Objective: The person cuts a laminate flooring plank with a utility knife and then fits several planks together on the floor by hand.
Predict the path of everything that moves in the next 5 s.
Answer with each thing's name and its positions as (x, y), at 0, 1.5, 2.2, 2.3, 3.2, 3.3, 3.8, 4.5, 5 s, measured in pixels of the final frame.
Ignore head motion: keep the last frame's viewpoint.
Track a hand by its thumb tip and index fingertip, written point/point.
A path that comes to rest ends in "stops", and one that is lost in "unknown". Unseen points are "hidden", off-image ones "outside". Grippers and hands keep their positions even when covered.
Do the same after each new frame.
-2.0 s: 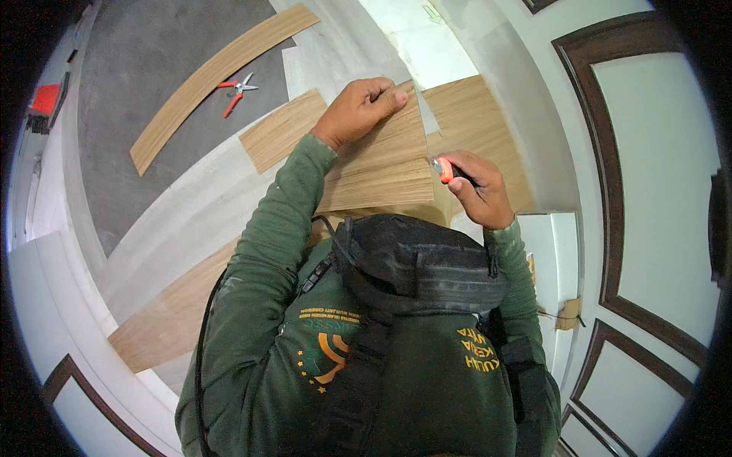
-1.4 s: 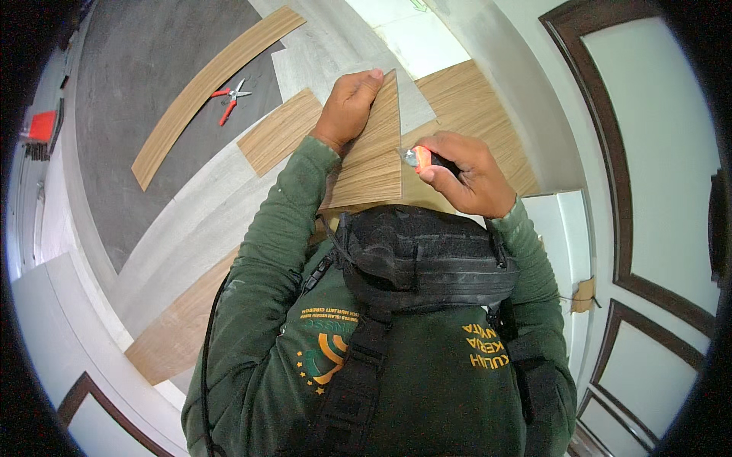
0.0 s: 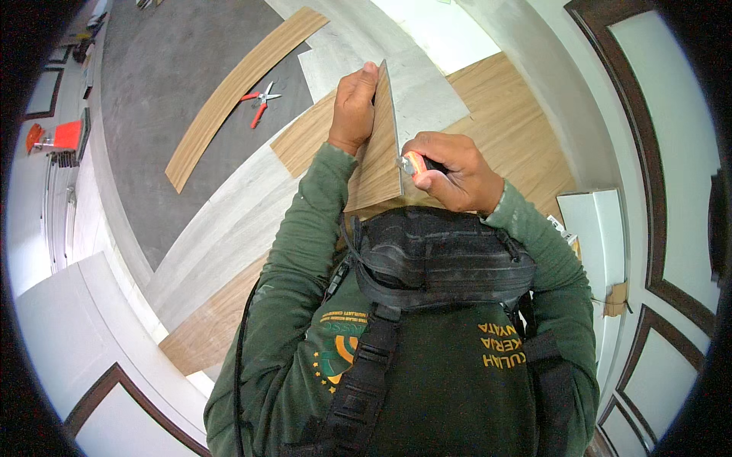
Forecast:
short wood-grain flooring plank: (376, 158) (343, 160) (352, 156) (357, 158) (338, 158) (337, 157) (361, 161) stops
orange and black utility knife: (420, 165) (369, 135) (381, 134) (384, 144) (360, 135) (360, 134) (377, 91) (384, 129) (386, 124)
left hand: (367, 61)/(380, 95) (317, 66)/(338, 98) (312, 74)/(339, 103) (317, 73)/(342, 102) (302, 74)/(329, 104) (302, 74)/(330, 104) (337, 76)/(351, 105) (326, 69)/(345, 100) (335, 70)/(353, 101)
right hand: (415, 180)/(410, 158) (360, 152)/(359, 135) (377, 140)/(373, 137) (378, 158)/(374, 148) (349, 154)/(353, 137) (350, 153)/(354, 136) (368, 102)/(370, 101) (379, 142)/(378, 131) (379, 138)/(380, 128)

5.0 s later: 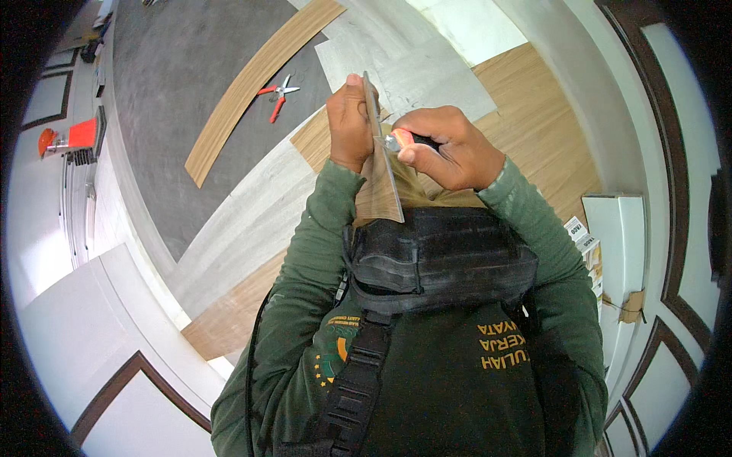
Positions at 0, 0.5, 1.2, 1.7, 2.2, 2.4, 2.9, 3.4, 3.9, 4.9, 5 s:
short wood-grain flooring plank: (379, 169) (372, 167) (390, 165) (386, 165) (400, 162) (397, 163) (386, 165) (387, 161) (386, 161) (398, 163) (398, 163)
orange and black utility knife: (408, 141) (398, 128) (423, 138) (414, 124) (432, 124) (431, 127) (419, 122) (415, 111) (412, 99) (426, 105) (424, 103)
left hand: (352, 75)/(373, 108) (340, 72)/(364, 107) (361, 83)/(380, 110) (365, 82)/(371, 109) (383, 80)/(382, 107) (382, 79)/(389, 107) (376, 81)/(383, 109) (374, 78)/(382, 107) (382, 96)/(376, 88) (389, 80)/(393, 108) (389, 80)/(393, 109)
right hand: (400, 158)/(402, 143) (386, 145)/(395, 132) (416, 149)/(412, 141) (406, 135)/(408, 127) (427, 134)/(423, 133) (424, 137)/(420, 133) (409, 136)/(411, 127) (405, 123)/(409, 118) (404, 108)/(406, 106) (418, 113)/(420, 111) (418, 111)/(420, 110)

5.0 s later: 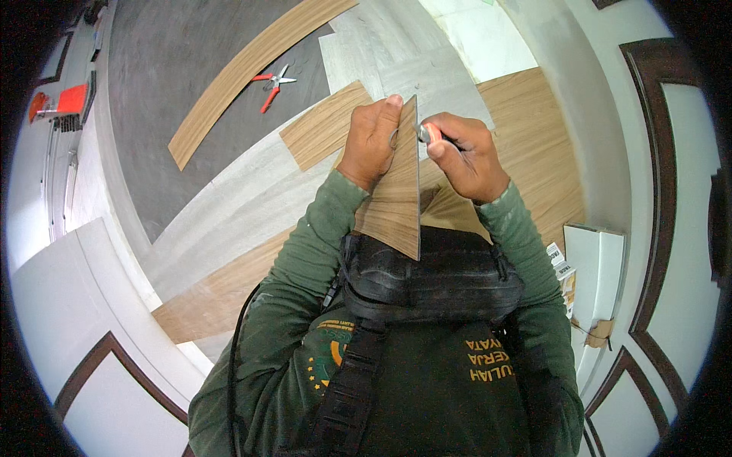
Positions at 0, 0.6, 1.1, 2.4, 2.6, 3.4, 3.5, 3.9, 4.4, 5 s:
short wood-grain flooring plank: (395, 189) (396, 189) (392, 187) (388, 163) (402, 168) (416, 174) stops
orange and black utility knife: (435, 135) (433, 126) (424, 116) (460, 152) (477, 174) (485, 216) (485, 215) (485, 215) (481, 194) (480, 208)
left hand: (400, 101)/(398, 129) (400, 101)/(401, 132) (396, 100)/(396, 129) (374, 78)/(374, 103) (393, 84)/(390, 109) (414, 93)/(410, 114) (413, 93)/(410, 114) (425, 98)/(418, 119) (428, 104)/(417, 121) (423, 97)/(416, 121)
right hand: (427, 143)/(427, 139) (426, 135)/(428, 131) (417, 126)/(421, 123) (459, 153)/(448, 149) (479, 181)/(468, 166) (477, 228)/(479, 213) (476, 228)/(478, 213) (476, 226)/(478, 211) (474, 208)/(477, 196) (469, 223)/(474, 207)

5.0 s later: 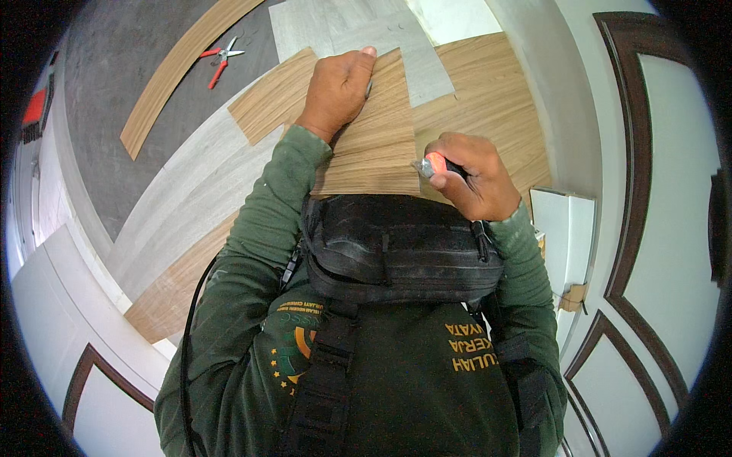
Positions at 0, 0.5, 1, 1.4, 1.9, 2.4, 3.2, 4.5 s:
short wood-grain flooring plank: (368, 136) (368, 134) (375, 143) (376, 145) (376, 145) (378, 147) (377, 145) (375, 142)
orange and black utility knife: (439, 165) (436, 158) (440, 147) (440, 137) (438, 124) (438, 104) (442, 125) (432, 96)
left hand: (372, 49)/(366, 77) (374, 52)/(366, 78) (383, 57)/(370, 83) (385, 60)/(373, 85) (387, 60)/(378, 85) (395, 64)/(384, 88) (390, 63)/(378, 86) (387, 61)/(378, 87)
right hand: (428, 181)/(433, 164) (423, 169)/(429, 155) (430, 161)/(434, 150) (428, 150)/(433, 140) (427, 135)/(429, 122) (431, 108)/(432, 104) (433, 130)/(431, 125) (423, 100)/(425, 100)

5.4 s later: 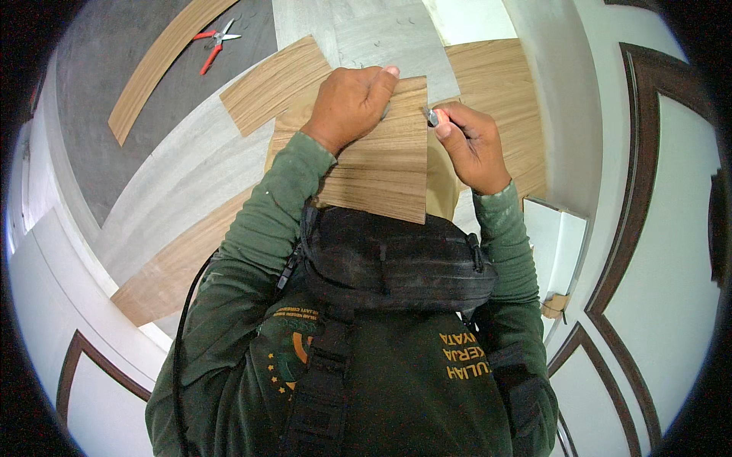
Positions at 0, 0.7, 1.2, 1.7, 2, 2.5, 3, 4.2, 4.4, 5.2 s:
short wood-grain flooring plank: (373, 157) (369, 156) (368, 154) (365, 150) (371, 151) (339, 101) (339, 93) (463, 12) (471, 24) (470, 19)
orange and black utility knife: (441, 119) (432, 97) (429, 85) (423, 74) (422, 72) (407, 116) (402, 120) (409, 116) stops
left hand: (395, 71)/(380, 96) (392, 72)/(377, 96) (392, 72)/(378, 98) (385, 70)/(375, 94) (392, 73)/(379, 88) (361, 38)/(340, 57) (341, 74)/(329, 64) outside (479, 4)/outside (467, 27)/(456, 2)
right hand: (434, 124)/(433, 120) (426, 106)/(427, 104) (424, 97)/(424, 98) (417, 84)/(418, 86) (414, 80)/(410, 93) (396, 120)/(401, 118) (387, 124)/(396, 118) (485, 97)/(505, 99) stops

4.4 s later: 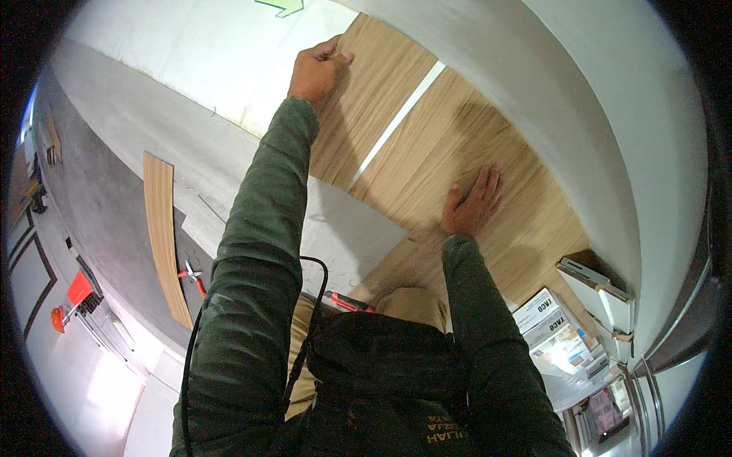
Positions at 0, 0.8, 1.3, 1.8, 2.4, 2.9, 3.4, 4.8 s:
short wood-grain flooring plank: (367, 97) (357, 96) (348, 103) stops
left hand: (351, 55)/(341, 40) (365, 108)/(323, 86) (366, 122)/(332, 99) (356, 122)/(333, 96) (360, 119)/(338, 89) (362, 119)/(340, 90) (357, 112)/(332, 84) (345, 112)/(308, 87)
right hand: (455, 184)/(487, 167) (456, 186)/(486, 167) (458, 185)/(488, 167) (466, 175)/(492, 160) (468, 173)/(494, 158) (470, 173)/(496, 157) (467, 177)/(494, 161) (457, 180)/(486, 164)

